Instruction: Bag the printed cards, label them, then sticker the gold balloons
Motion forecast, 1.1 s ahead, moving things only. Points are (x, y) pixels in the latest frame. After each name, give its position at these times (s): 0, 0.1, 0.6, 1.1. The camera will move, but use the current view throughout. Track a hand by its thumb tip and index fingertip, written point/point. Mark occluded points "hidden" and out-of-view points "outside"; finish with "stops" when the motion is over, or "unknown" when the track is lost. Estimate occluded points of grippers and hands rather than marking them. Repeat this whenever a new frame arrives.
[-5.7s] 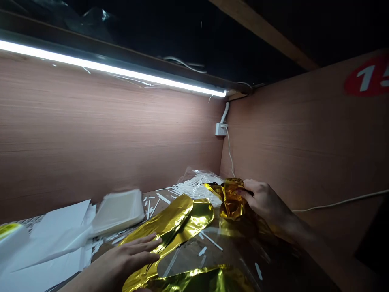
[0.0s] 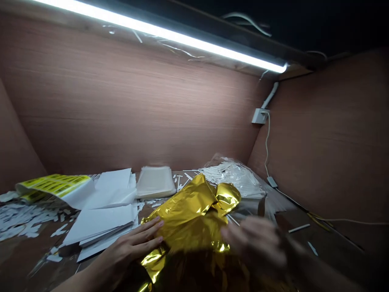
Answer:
gold foil balloon: (191, 223) (201, 221) (203, 212) (203, 208)
left hand: (147, 255)/(166, 241) (146, 252)/(165, 240) (149, 267)/(165, 261) (145, 258)/(162, 258)
right hand: (235, 245)/(222, 238) (259, 166)/(249, 165) (242, 111)/(239, 115) (240, 110)/(244, 112)

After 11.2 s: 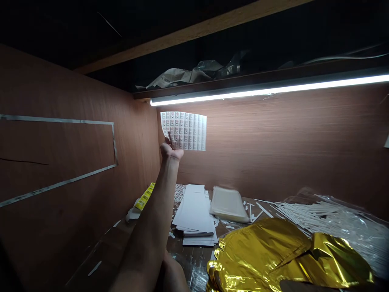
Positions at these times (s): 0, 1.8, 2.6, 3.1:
white sheet of CE stickers: (184, 131) (185, 155) (209, 180) (258, 252)
left hand: (167, 131)/(171, 130) (166, 141)/(170, 142) (195, 172)/(193, 174) (237, 290)/(247, 277)

